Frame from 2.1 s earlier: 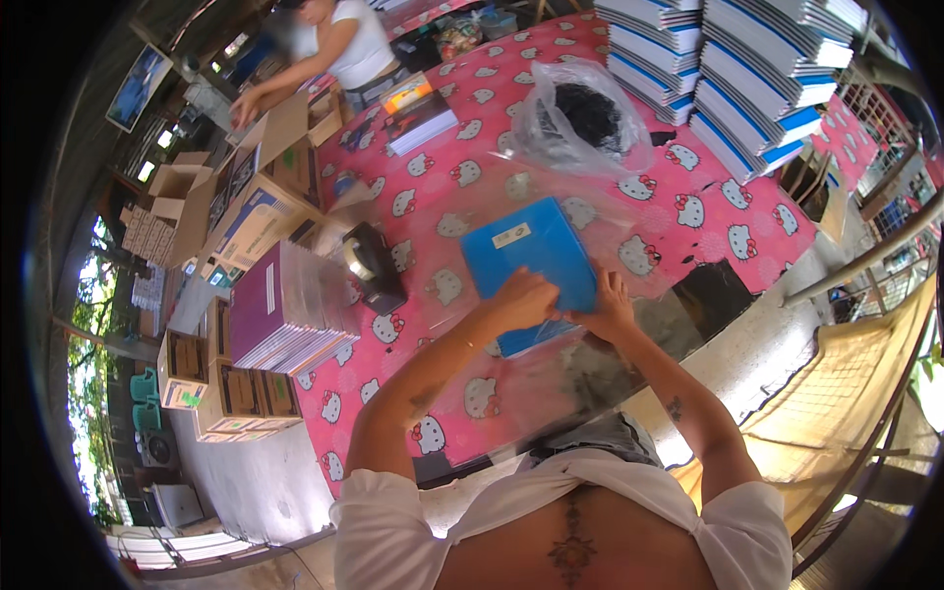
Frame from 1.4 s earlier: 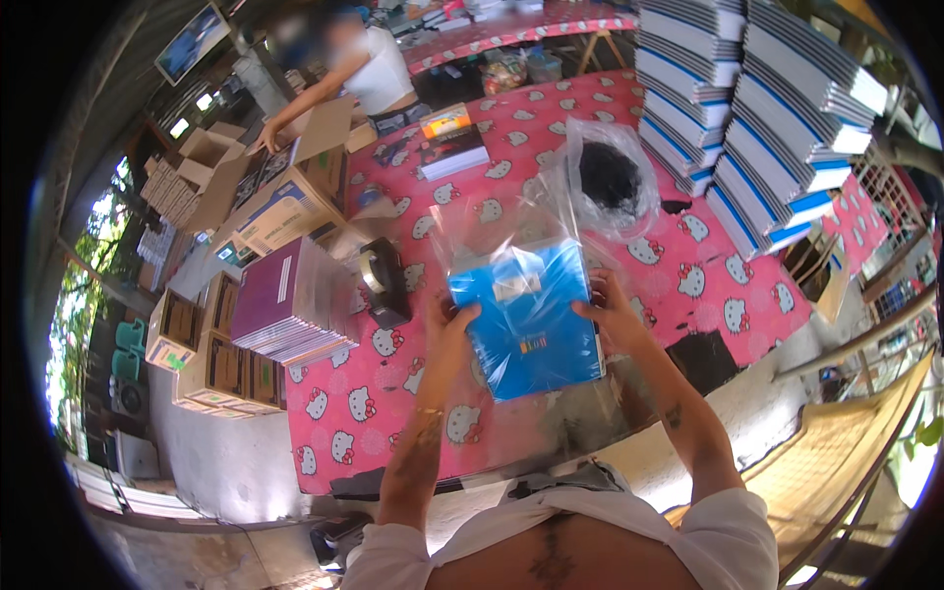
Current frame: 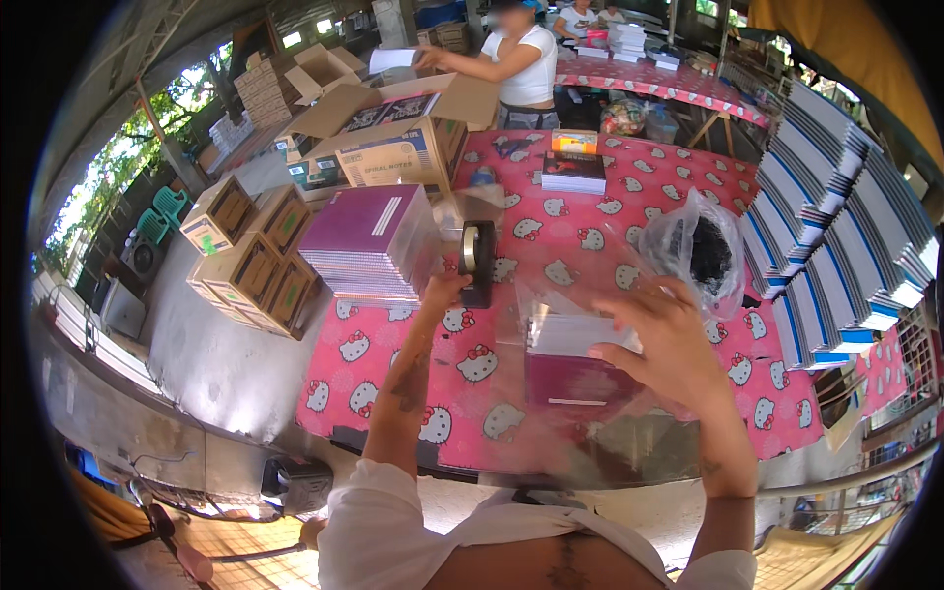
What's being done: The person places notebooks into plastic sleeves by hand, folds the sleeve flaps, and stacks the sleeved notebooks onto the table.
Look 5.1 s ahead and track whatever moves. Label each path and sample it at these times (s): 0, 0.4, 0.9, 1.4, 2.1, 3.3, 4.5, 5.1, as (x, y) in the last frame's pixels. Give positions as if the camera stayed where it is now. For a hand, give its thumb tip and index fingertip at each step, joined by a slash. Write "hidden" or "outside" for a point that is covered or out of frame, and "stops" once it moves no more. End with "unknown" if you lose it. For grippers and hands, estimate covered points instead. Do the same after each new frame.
plastic-wrapped bundle of blue and purple notebooks: (581, 358) (561, 359) (557, 364) (565, 372) (605, 371) (614, 369) (593, 380) (592, 361)
left hand: (469, 278)/(466, 278) (460, 294)/(457, 297) (455, 291)/(450, 292) (534, 276)/(544, 252) (580, 281)/(582, 277) (603, 352)/(621, 302) (558, 359)/(573, 330) (596, 292)/(596, 297)
right hand: (600, 360)/(609, 310) (545, 345)/(553, 315) (534, 324)/(551, 297) (528, 325)/(543, 297) (685, 374)/(706, 329) (633, 285)/(629, 270) (626, 365)/(626, 344) (633, 327)/(626, 306)

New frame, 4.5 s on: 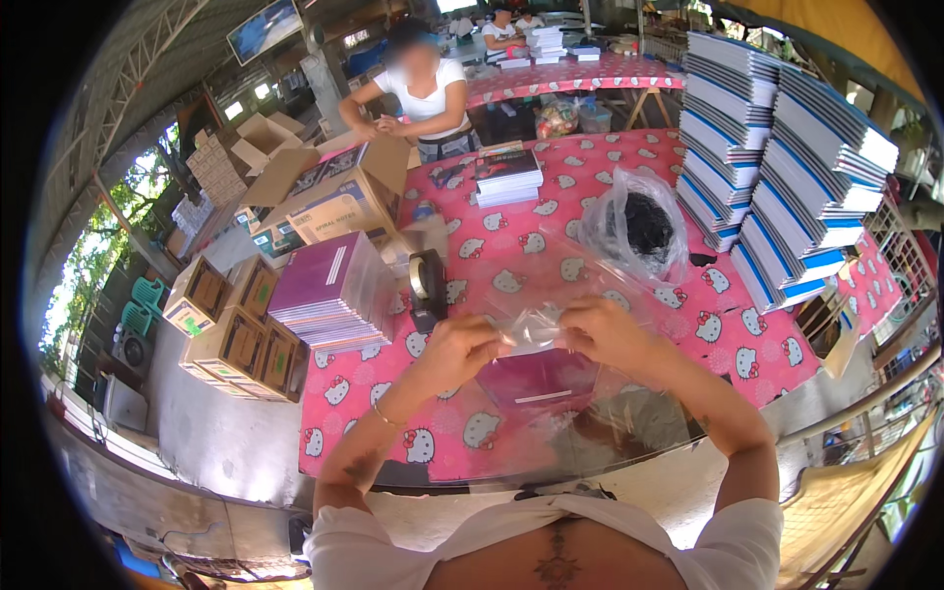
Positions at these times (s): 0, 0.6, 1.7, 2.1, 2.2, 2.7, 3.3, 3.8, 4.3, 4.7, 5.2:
plastic-wrapped bundle of blue and purple notebooks: (538, 369) (540, 352) (536, 343) (541, 357) (534, 341) (539, 406) (545, 420) (531, 339) (290, 262) (308, 262) (312, 258)
clear plastic wrapping sheet: hidden hidden hidden hidden hidden (545, 320) (545, 320) (545, 320) (545, 320) (535, 357) (584, 339)
left hand: (501, 357)/(509, 327) (531, 289)/(535, 293) (522, 286)/(518, 277) (536, 350)/(542, 348) (497, 317)/(493, 309) (416, 320)/(418, 325) (554, 420)/(553, 404) (507, 385)/(490, 349) (273, 282)/(266, 285) (305, 269)/(310, 278) (288, 276)/(289, 299)
right hand: (567, 348)/(562, 328) (567, 312)/(560, 294) (568, 312)/(551, 283) (566, 320)/(557, 282) (563, 332)/(554, 285) (580, 447)/(570, 404) (584, 466)/(578, 423) (568, 348)/(583, 303) (555, 416)/(565, 367) (579, 427)/(569, 375) (655, 316)/(675, 281)

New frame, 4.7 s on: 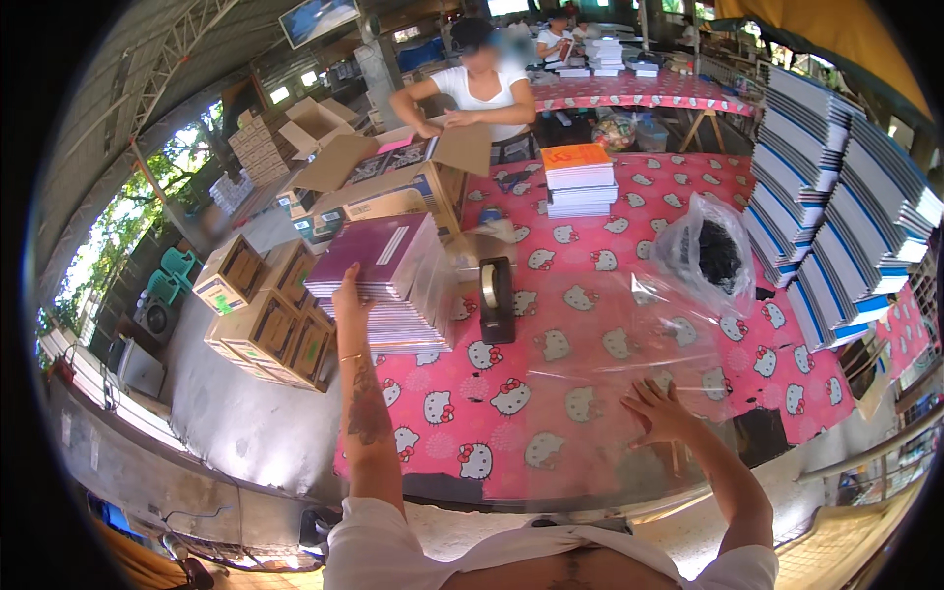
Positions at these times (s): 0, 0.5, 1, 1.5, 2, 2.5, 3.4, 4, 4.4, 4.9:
bundle of blue and purple spiral notebooks: (900, 165) (900, 165) (912, 173) (916, 181) (758, 344) (640, 415) (656, 421) (627, 384) (630, 372) (634, 371)
clear plastic wrapping sheet: (619, 381) (681, 369) (651, 387) (651, 387) (651, 387) (651, 387) (651, 387) (651, 387) (651, 387) (640, 415)
left hand: (371, 264)/(374, 273) (350, 268)/(348, 293) (716, 202)/(704, 167) (889, 143)/(880, 149) (687, 397)/(690, 351) (592, 439)/(581, 397) (650, 437)/(644, 367) (596, 375)/(588, 372) (608, 363)/(580, 371) (551, 479)/(549, 465)
right hand: (639, 451)/(635, 398) (732, 349)/(754, 316) unknown

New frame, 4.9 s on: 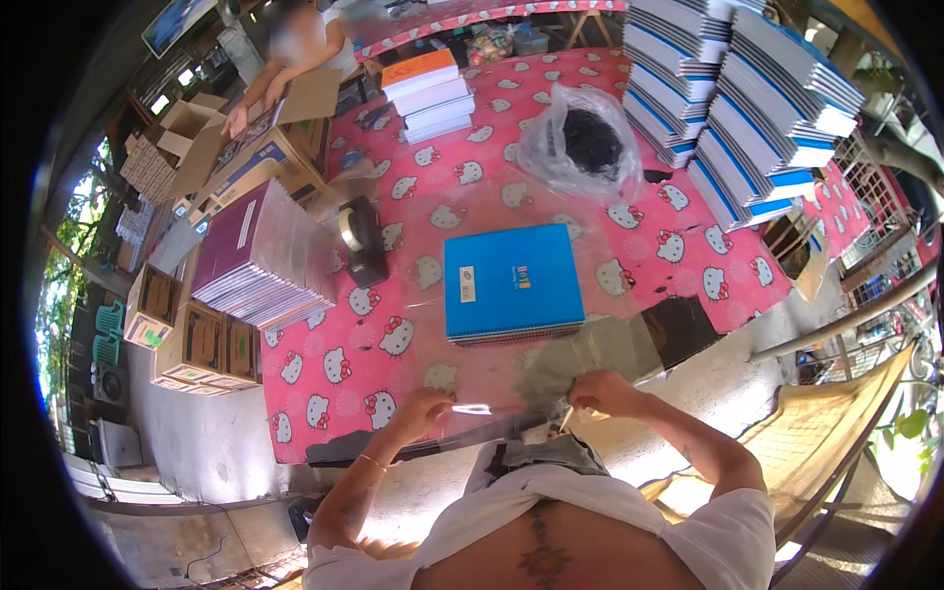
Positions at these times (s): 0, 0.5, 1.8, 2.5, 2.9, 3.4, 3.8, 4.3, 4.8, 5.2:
clear plastic wrapping sheet: (509, 332) (517, 337) (514, 254) (510, 245) (509, 253) (507, 269) (511, 274) (492, 279) (474, 289) (490, 284)
left hand: (456, 413)/(450, 400) (453, 410)/(456, 402) (413, 237)/(412, 235) (497, 198)/(492, 190) (497, 207)/(495, 207) (504, 289)/(505, 272) (506, 293)/(504, 276) (412, 283)/(414, 266) (356, 258)/(359, 259) (362, 283)/(359, 285)
right hand: (575, 406)/(573, 398) (571, 401)/(570, 391) (497, 356)/(497, 318) (498, 326)/(501, 304) (496, 334)/(499, 301) (494, 339)/(500, 299) (511, 320)/(520, 278) (540, 341)/(531, 284) (536, 352)/(531, 298) (532, 349)/(530, 299)

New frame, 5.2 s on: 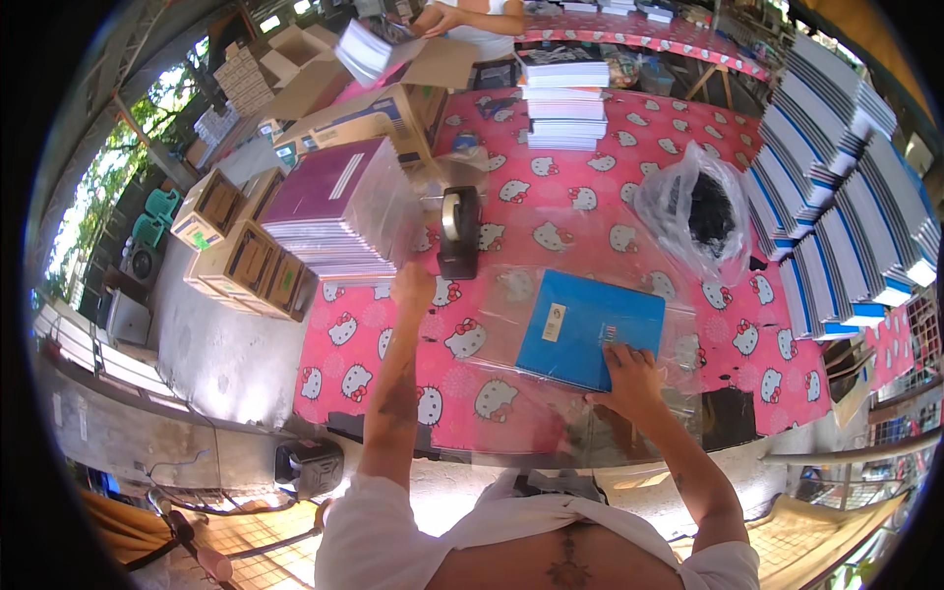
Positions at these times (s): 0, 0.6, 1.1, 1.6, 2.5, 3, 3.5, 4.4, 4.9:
bundle of blue and purple spiral notebooks: (592, 332) (593, 334) (597, 334) (600, 327) (603, 328) (603, 328) (603, 328) (610, 325) (595, 315)
clear plastic wrapping sheet: (588, 332) (589, 333) (595, 333) (597, 331) (598, 348) (600, 346) (601, 344) (613, 328) (598, 313)
left hand: (441, 272)/(436, 272) (590, 344)/(563, 343) (573, 368)/(562, 366) (552, 384)/(540, 346) (547, 400)/(556, 389) (543, 368)/(530, 356) (559, 405)/(570, 386) (576, 387)/(580, 381) (589, 367)/(587, 350)
right hand: (593, 396)/(608, 348) (592, 372)/(603, 336) (625, 311)/(623, 304) (638, 381)/(654, 350) (624, 416)/(622, 405) (644, 391)/(653, 380) (620, 410)/(618, 391) (601, 396)/(610, 379) (606, 379)/(629, 350)

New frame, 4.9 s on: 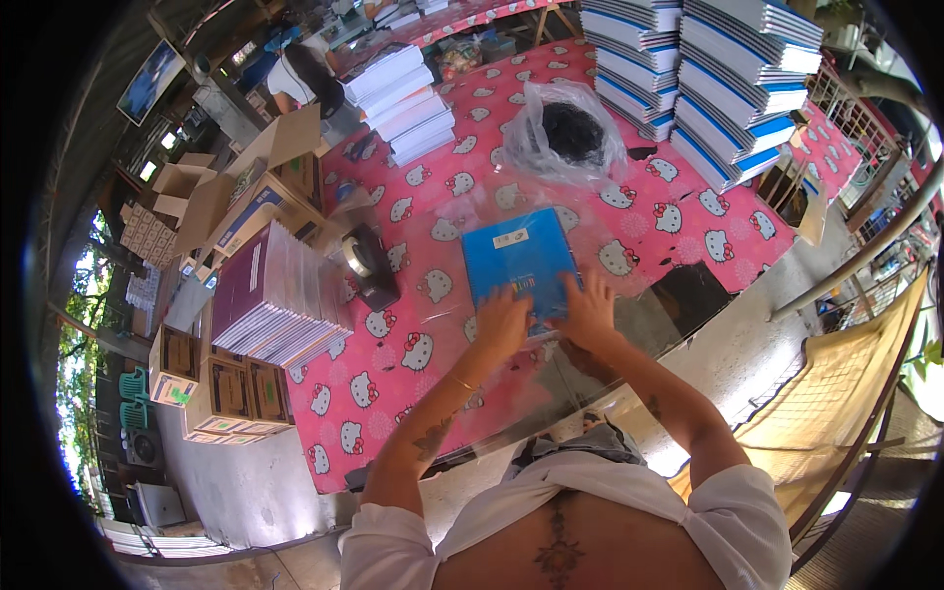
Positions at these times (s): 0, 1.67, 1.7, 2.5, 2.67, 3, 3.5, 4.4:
bundle of blue and purple spiral notebooks: (521, 270) (531, 271) (530, 270) (524, 272) (524, 275) (429, 314) (499, 295) (451, 313)
clear plastic wrapping sheet: (521, 265) (530, 262) (529, 262) (513, 236) (516, 253) (405, 290) (485, 273) (413, 302)
left hand: (537, 316)/(529, 302) (535, 313)/(525, 303) (534, 315)/(524, 303) (475, 267)/(462, 252) (480, 296)/(456, 260) (492, 356)/(433, 347) (447, 334)/(412, 287) (376, 277)/(377, 276)
right hand: (560, 320)/(566, 284) (547, 315)/(544, 303) (544, 313)/(543, 300) (577, 262)/(586, 217) (578, 282)/(579, 225) (482, 300)/(475, 247) (533, 297)/(534, 238) (399, 297)/(391, 261)

